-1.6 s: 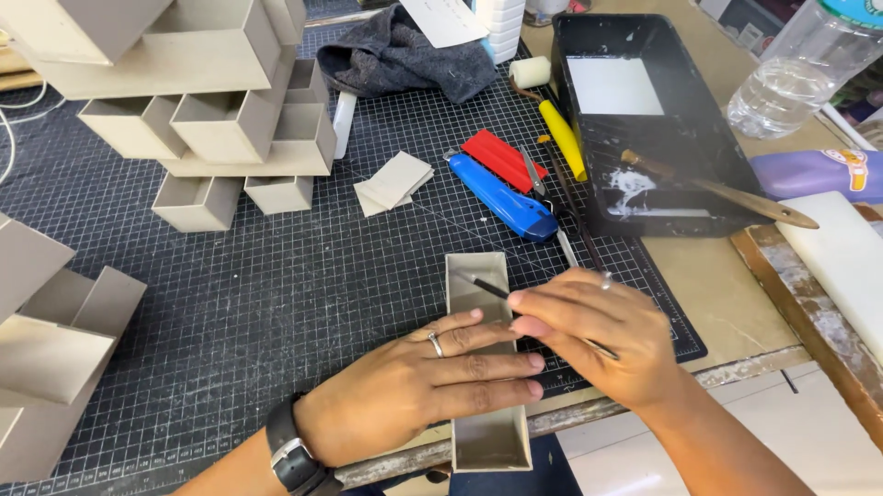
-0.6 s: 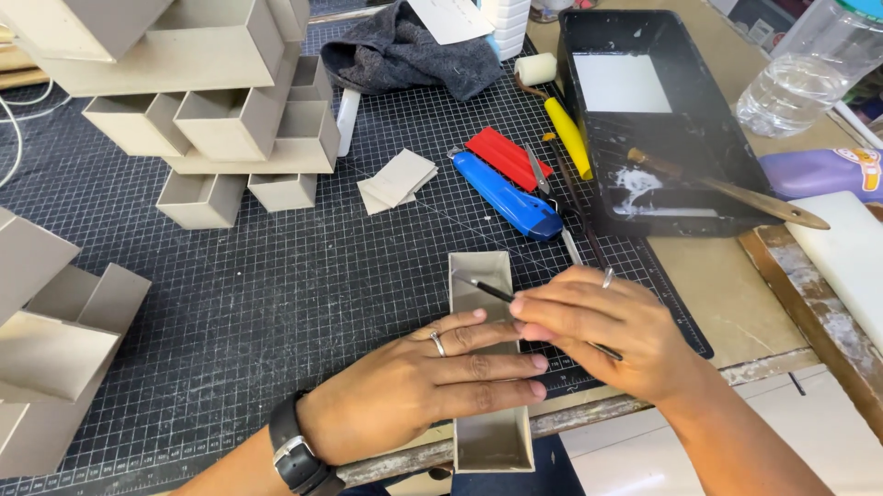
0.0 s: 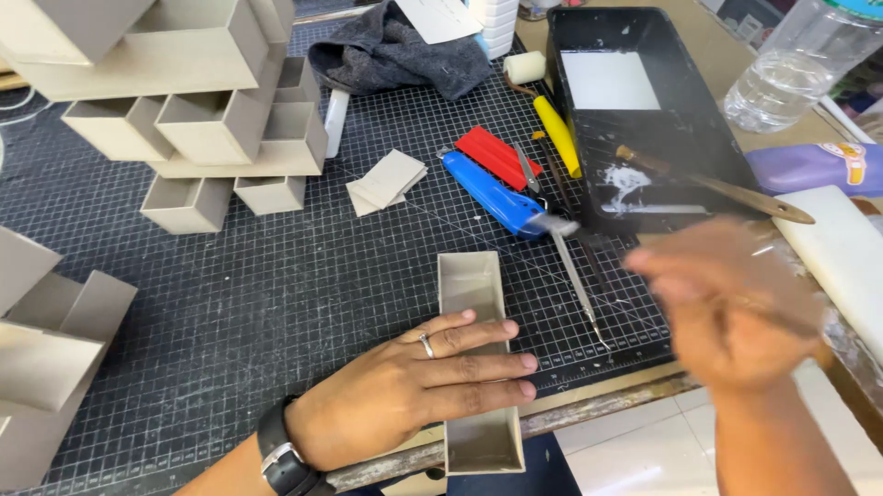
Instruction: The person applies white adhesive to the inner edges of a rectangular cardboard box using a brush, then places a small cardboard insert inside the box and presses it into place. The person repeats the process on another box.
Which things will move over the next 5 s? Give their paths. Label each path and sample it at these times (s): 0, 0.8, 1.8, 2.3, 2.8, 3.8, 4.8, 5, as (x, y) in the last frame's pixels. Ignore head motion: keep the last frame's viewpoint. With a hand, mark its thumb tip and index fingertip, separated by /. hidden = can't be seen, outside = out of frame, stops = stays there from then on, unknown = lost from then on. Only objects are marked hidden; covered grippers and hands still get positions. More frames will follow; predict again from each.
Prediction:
thin black-handled glue brush: (669, 271) (543, 300) (586, 267) (524, 278) (473, 287) (719, 212) (675, 288) (675, 288)
long grey cardboard box with closed ends: (477, 360) (479, 359) (481, 356) (482, 358) (480, 356) (486, 353) outside outside
left hand: (469, 397)/(531, 392) (475, 400)/(531, 390) (468, 394)/(529, 391) (469, 400)/(525, 393) (465, 396)/(522, 396) (446, 383)/(489, 387) outside outside
right hand: (690, 298)/(660, 284) (531, 304)/(526, 294) (562, 273)/(548, 264) (444, 310)/(483, 311) (472, 290)/(488, 293) (804, 198)/(752, 206) (739, 282)/(687, 275) (686, 272)/(652, 284)

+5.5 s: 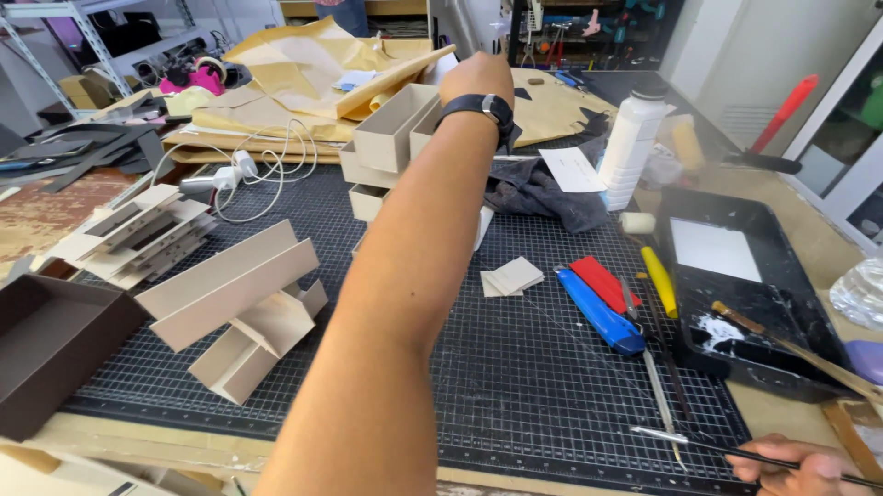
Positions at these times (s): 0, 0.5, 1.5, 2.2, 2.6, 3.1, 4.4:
thin black-handled glue brush: (766, 459) (806, 443) outside (849, 358) (818, 340) (816, 344) (835, 432)
long grey cardboard box with closed ends: (428, 127) (451, 136) stops
open-ended U-shaped cardboard box: (229, 285) (229, 285) (552, 392) (550, 406) stops
small square cardboard insert: (516, 274) (516, 274) (516, 274) (516, 274) (530, 274) (535, 278) (583, 317)
left hand: (488, 79)/(498, 81) (343, 166)/(345, 166) (531, 391)/(521, 402) (527, 285)/(526, 260) (514, 279)/(516, 272) (518, 294)/(537, 255) (578, 331)/(588, 321)
right hand: (818, 470)/(774, 449) (780, 332)/(774, 325) outside unknown

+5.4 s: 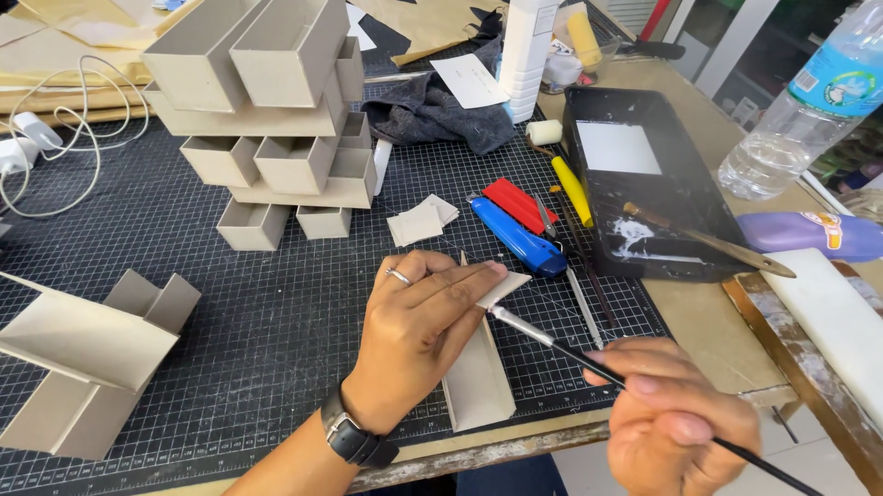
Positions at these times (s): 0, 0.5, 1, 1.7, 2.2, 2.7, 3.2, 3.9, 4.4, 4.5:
thin black-handled glue brush: (648, 400) (678, 373) (669, 379) (678, 364) (715, 237) (677, 400) (634, 401) (649, 392) (687, 370) (676, 391)
small square cardboard insert: (499, 288) (503, 288) (509, 287) (522, 289) (502, 277) (486, 264) (493, 275) (495, 272) (503, 275) (504, 275)
left hand: (484, 297)/(499, 271) (484, 298)/(502, 274) (484, 299)/(503, 274) (489, 299)/(508, 276) (491, 284)/(477, 307) (482, 254)/(459, 285) (490, 262)/(462, 298) (491, 264)/(460, 300) (495, 269)/(467, 300) (496, 270)/(466, 301)
right hand: (696, 416)/(662, 380) (710, 395)/(696, 373) (702, 396)/(682, 367) (709, 364)/(674, 344) (720, 227)/(700, 237) (765, 473)/(741, 417) (672, 439)/(641, 394) (685, 431)/(662, 389) (723, 402)/(697, 361) (734, 424)/(718, 388)

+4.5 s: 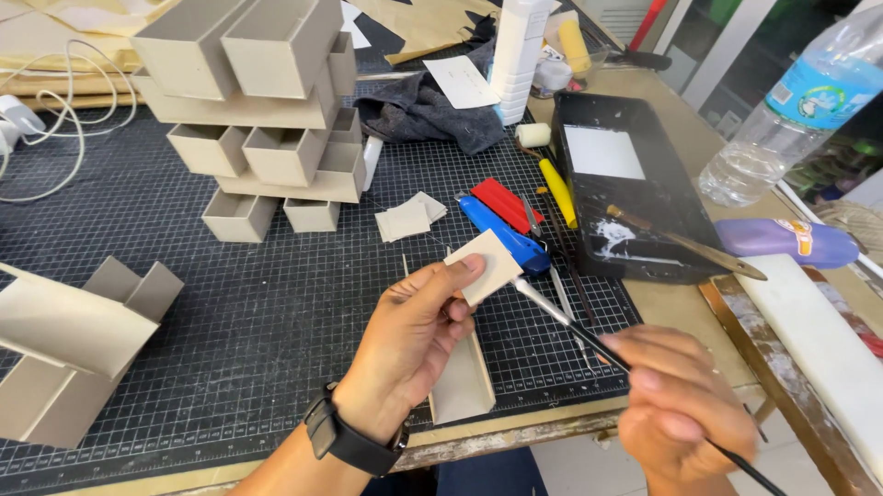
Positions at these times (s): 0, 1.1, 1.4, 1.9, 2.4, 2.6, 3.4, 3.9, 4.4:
thin black-handled glue brush: (646, 383) (661, 385) (640, 396) (611, 414) (674, 376) (733, 344) (687, 362) (698, 330) (700, 327)
small square cardboard insert: (483, 266) (485, 267) (484, 270) (486, 270) (486, 272) (488, 283) (494, 321) (494, 328) (493, 332)
left hand: (478, 264)/(447, 294) (479, 267)/(447, 293) (480, 270)/(448, 301) (480, 268)/(450, 297) (480, 269)/(448, 297) (484, 277)/(460, 300) (492, 310)/(503, 314) (492, 315)/(508, 319) (491, 318)/(506, 322)
right hand: (699, 414)/(686, 380) (711, 415)/(685, 380) (680, 435)/(653, 393) (646, 446)/(623, 415) (705, 409)/(691, 375) (800, 365)/(748, 344) (758, 356)/(700, 353) (766, 338)/(712, 331) (765, 341)/(716, 331)

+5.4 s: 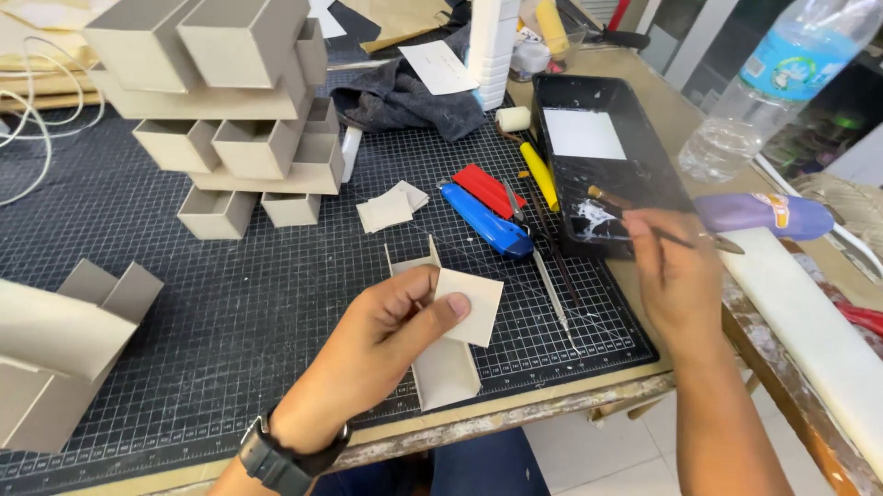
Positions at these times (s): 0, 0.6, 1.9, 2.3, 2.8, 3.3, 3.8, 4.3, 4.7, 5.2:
thin black-handled glue brush: (655, 230) hidden hidden (624, 251) stops
open-ended U-shaped cardboard box: (441, 351) (441, 351) (408, 305) (405, 303) (403, 299) (405, 300) stops
small square cardboard insert: (468, 306) (473, 323) (430, 341) (417, 352) (420, 360) stops
left hand: (459, 300)/(429, 332) (473, 331)/(449, 338) (389, 377)/(422, 329) (383, 344)/(412, 335) (386, 355)/(411, 344) stops
right hand: (638, 223)/(629, 218) (493, 330)/(494, 297) (454, 334)/(442, 330) (440, 347)/(433, 341) (440, 356)/(435, 354) (437, 361)/(433, 357) stops

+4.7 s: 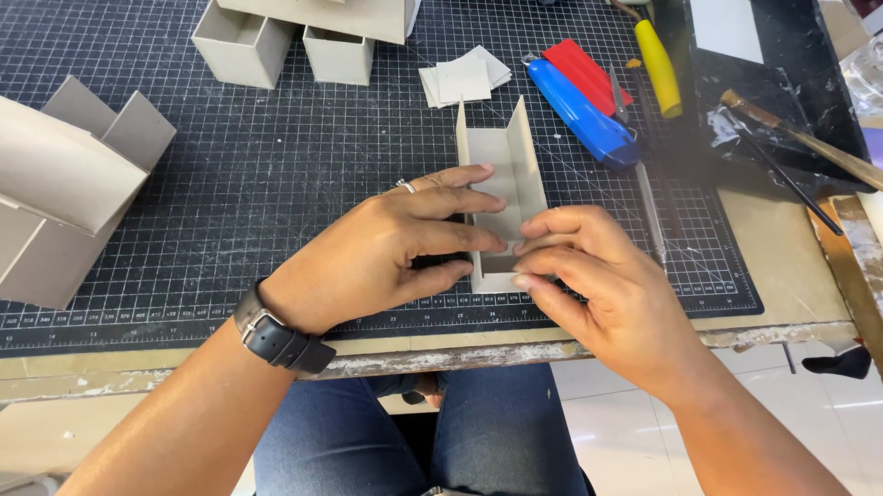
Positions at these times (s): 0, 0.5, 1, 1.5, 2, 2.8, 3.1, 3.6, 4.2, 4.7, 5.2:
small square cardboard insert: (505, 281) (504, 281) (555, 269) (558, 279) (622, 262) (679, 295) (680, 291) (631, 270) (518, 290) stops
left hand: (469, 269)/(500, 252) (464, 267)/(502, 250) (566, 323)/(508, 153) (555, 301)/(473, 133) (498, 179)/(472, 23) outside (532, 14)/(526, 25) (555, 89)/(598, 87) (446, 250)/(499, 259) stops
right hand: (526, 284)/(520, 274) (523, 283)/(521, 272) (592, 260)/(591, 266) (597, 276)/(593, 278) (663, 259)/(662, 263) (721, 292)/(700, 297) (718, 291)/(708, 295) (669, 271)/(667, 269) (554, 288)/(545, 284) (550, 285)/(541, 282) (535, 292)/(528, 284)

